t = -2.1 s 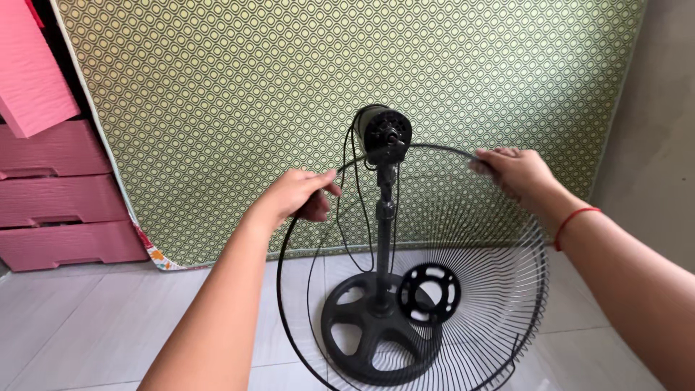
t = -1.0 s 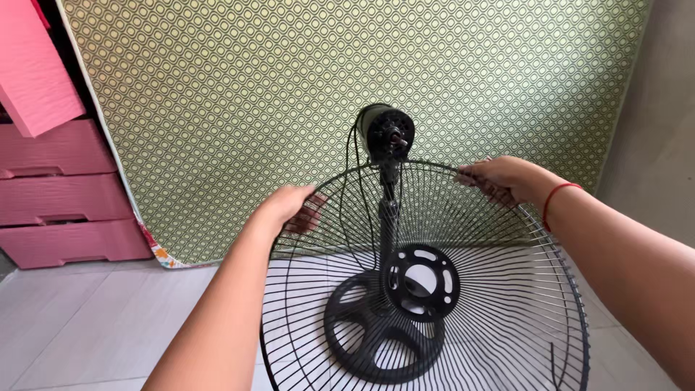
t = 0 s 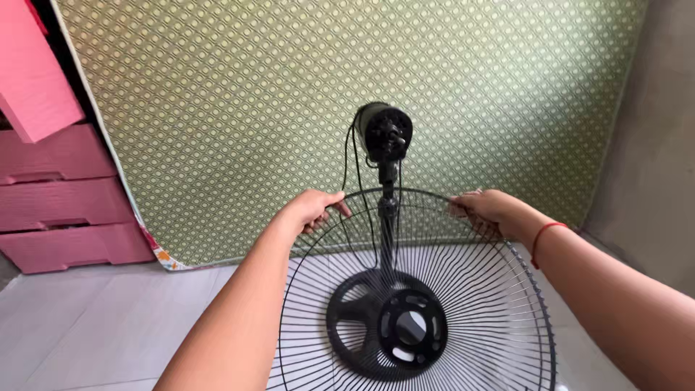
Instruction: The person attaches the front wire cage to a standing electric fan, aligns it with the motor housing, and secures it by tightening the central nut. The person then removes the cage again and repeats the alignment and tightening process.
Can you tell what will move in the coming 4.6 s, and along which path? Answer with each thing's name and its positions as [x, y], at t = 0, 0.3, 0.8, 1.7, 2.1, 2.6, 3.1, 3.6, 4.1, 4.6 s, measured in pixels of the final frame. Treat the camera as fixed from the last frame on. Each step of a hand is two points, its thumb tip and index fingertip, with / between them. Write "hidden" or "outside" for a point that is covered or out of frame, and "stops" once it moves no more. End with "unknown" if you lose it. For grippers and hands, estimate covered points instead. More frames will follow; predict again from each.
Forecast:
small crumpled cleaning rag: [469, 212] [460, 219] [469, 175] [422, 206] [435, 203] [436, 224] [441, 207] [444, 200] [442, 205] [498, 195]
left hand: [343, 196]/[347, 217] [336, 202]/[341, 221] [371, 180]/[378, 202] [364, 181]/[375, 203] [367, 179]/[378, 201] [380, 196]/[374, 199] [379, 192]/[374, 197] [382, 192]/[379, 198] [382, 192]/[378, 207] [368, 188]/[369, 211]
right hand: [454, 201]/[454, 219] [445, 205]/[443, 224] [476, 169]/[465, 183] [421, 215]/[421, 211] [433, 210]/[434, 204] [434, 248]/[436, 219] [436, 215]/[443, 200] [439, 203]/[441, 194] [443, 212]/[443, 198] [493, 189]/[500, 175]

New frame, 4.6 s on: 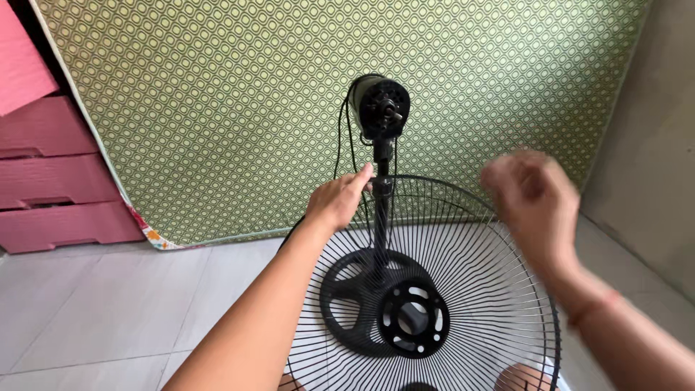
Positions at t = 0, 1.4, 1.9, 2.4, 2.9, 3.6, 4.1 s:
small crumpled cleaning rag: [502, 177] [426, 187] [426, 199] [413, 206] [417, 171] [423, 173] [406, 226]
left hand: [362, 168]/[363, 192] [367, 165]/[366, 194] [376, 188]/[371, 177] [387, 195]/[367, 178] [386, 187]/[373, 173] [397, 184]/[382, 171] [381, 180]/[377, 177]
right hand: [497, 170]/[506, 154] [423, 190]/[427, 180] [420, 206]/[425, 189] [413, 212]/[417, 184] [410, 176]/[413, 161] [423, 177]/[423, 153] [407, 239]/[403, 216]

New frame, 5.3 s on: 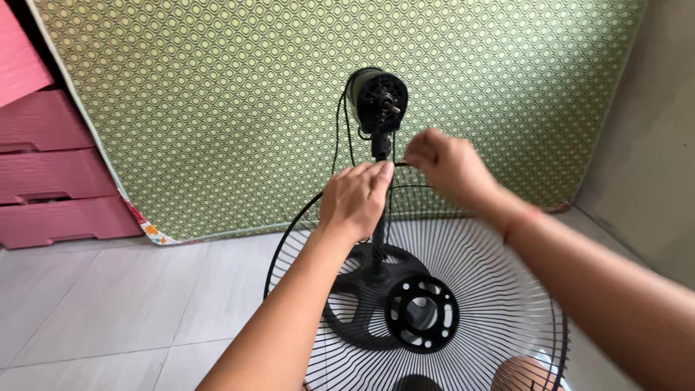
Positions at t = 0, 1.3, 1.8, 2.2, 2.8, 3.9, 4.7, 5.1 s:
small crumpled cleaning rag: [417, 154] [506, 206] [412, 181] [410, 203] [404, 205] [370, 173] [375, 195] [371, 168]
left hand: [385, 166]/[386, 166] [362, 174]/[353, 174] [352, 166]/[351, 173] [351, 161]/[340, 198] [354, 156]/[348, 199] [357, 155]/[361, 179] [356, 157]/[358, 180] [350, 152]/[355, 175]
right hand: [407, 154]/[409, 149] [508, 172]/[507, 196] [409, 198]/[419, 173] [404, 224]/[405, 193] [403, 223]/[402, 194] [367, 189]/[367, 168] [385, 224]/[371, 203] [361, 188]/[364, 179]

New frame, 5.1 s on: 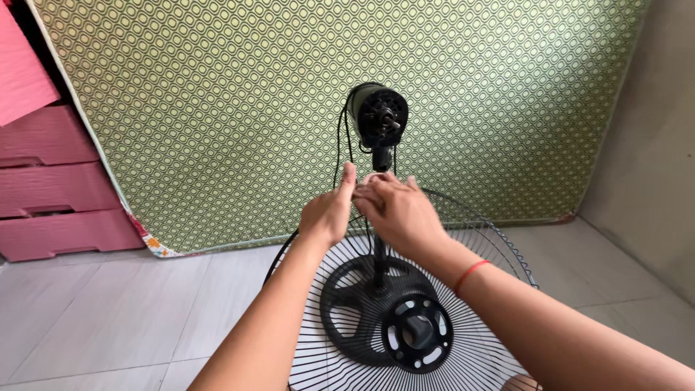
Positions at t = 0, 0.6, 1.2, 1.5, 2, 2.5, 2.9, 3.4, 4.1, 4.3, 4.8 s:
black wire fan cage: [415, 329] [416, 330] [418, 330] [418, 333] [388, 311] [418, 329] [415, 333] stops
small crumpled cleaning rag: [370, 185] [369, 215] [391, 209] [415, 184] [465, 203] [497, 197] [408, 191] [407, 187] [389, 197] [384, 205] [378, 182]
left hand: [349, 169]/[354, 190] [341, 164]/[357, 187] [343, 161]/[365, 186] [334, 166]/[354, 185] [316, 169]/[319, 179] [364, 174]/[365, 199] [353, 162]/[369, 190] [361, 165]/[370, 190] [358, 163]/[368, 191] [356, 162]/[369, 192] [357, 161]/[347, 213]
right hand: [360, 206]/[363, 196] [367, 231]/[365, 196] [403, 233]/[389, 216] [405, 170]/[419, 188] [455, 182]/[448, 200] [507, 172]/[498, 189] [407, 206]/[408, 182] [405, 191]/[408, 183] [384, 198]/[392, 165] [378, 215]/[391, 180] [379, 186]/[381, 160]

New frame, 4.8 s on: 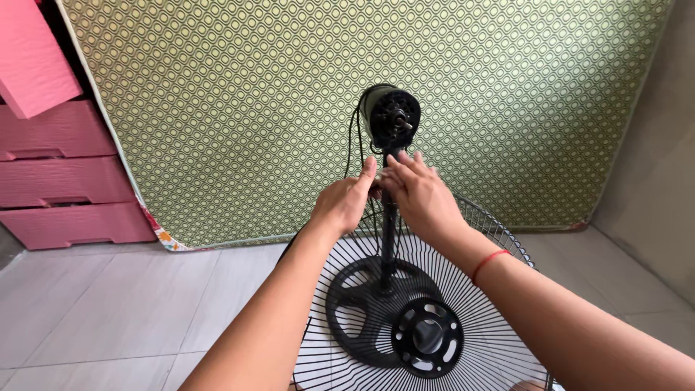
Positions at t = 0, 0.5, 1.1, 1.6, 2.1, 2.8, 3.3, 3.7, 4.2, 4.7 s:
black wire fan cage: [425, 333] [422, 335] [422, 335] [421, 332] [427, 336] [396, 320] [423, 330] [416, 331] [418, 330] [422, 334]
small crumpled cleaning rag: [389, 181] [385, 186] [386, 206] [388, 223] [397, 176] [472, 216] [461, 176] [429, 235] [414, 200] [399, 211]
left hand: [369, 160]/[357, 211] [367, 159]/[375, 197] [363, 158]/[376, 188] [369, 162]/[379, 192] [360, 154]/[375, 176] [350, 167]/[352, 178] [392, 175]/[377, 205] [377, 171]/[371, 197] [374, 166]/[377, 185] [379, 160]/[385, 184]
right hand: [389, 185]/[393, 160] [388, 187]/[388, 164] [387, 217]/[381, 187] [392, 237]/[386, 203] [379, 169]/[375, 169] [464, 193]/[457, 212] [464, 170]/[460, 163] [424, 270]/[414, 236] [412, 186]/[407, 177] [394, 225]/[394, 193]

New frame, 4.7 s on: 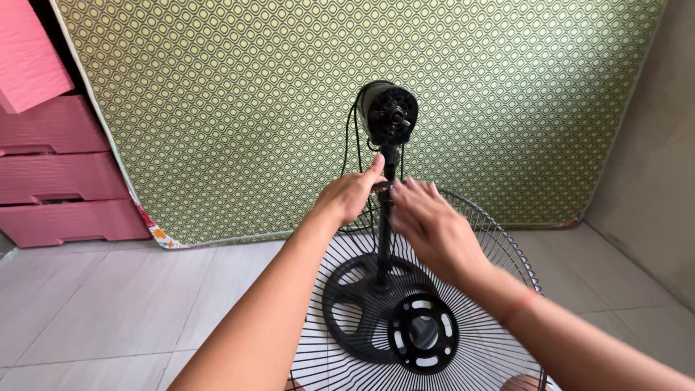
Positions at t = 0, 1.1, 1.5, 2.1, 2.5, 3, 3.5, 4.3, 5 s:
black wire fan cage: [421, 330] [419, 331] [425, 331] [421, 330] [432, 329] [410, 309] [430, 331] [424, 331] [421, 329]
small crumpled cleaning rag: [400, 209] [379, 199] [385, 178] [388, 201] [448, 186] [492, 208] [433, 178] [421, 189] [412, 199]
left hand: [379, 158]/[384, 181] [365, 148]/[377, 179] [375, 145]/[385, 169] [367, 142]/[381, 177] [344, 169]/[357, 200] [340, 166]/[343, 176] [366, 156]/[375, 185] [345, 148]/[374, 186] [349, 147]/[369, 191]
right hand: [394, 222]/[394, 190] [369, 215]/[374, 184] [375, 189]/[380, 168] [385, 208]/[385, 181] [426, 155]/[438, 183] [478, 188]/[486, 206] [433, 156]/[422, 180] [415, 188]/[415, 174] [392, 237]/[391, 210]

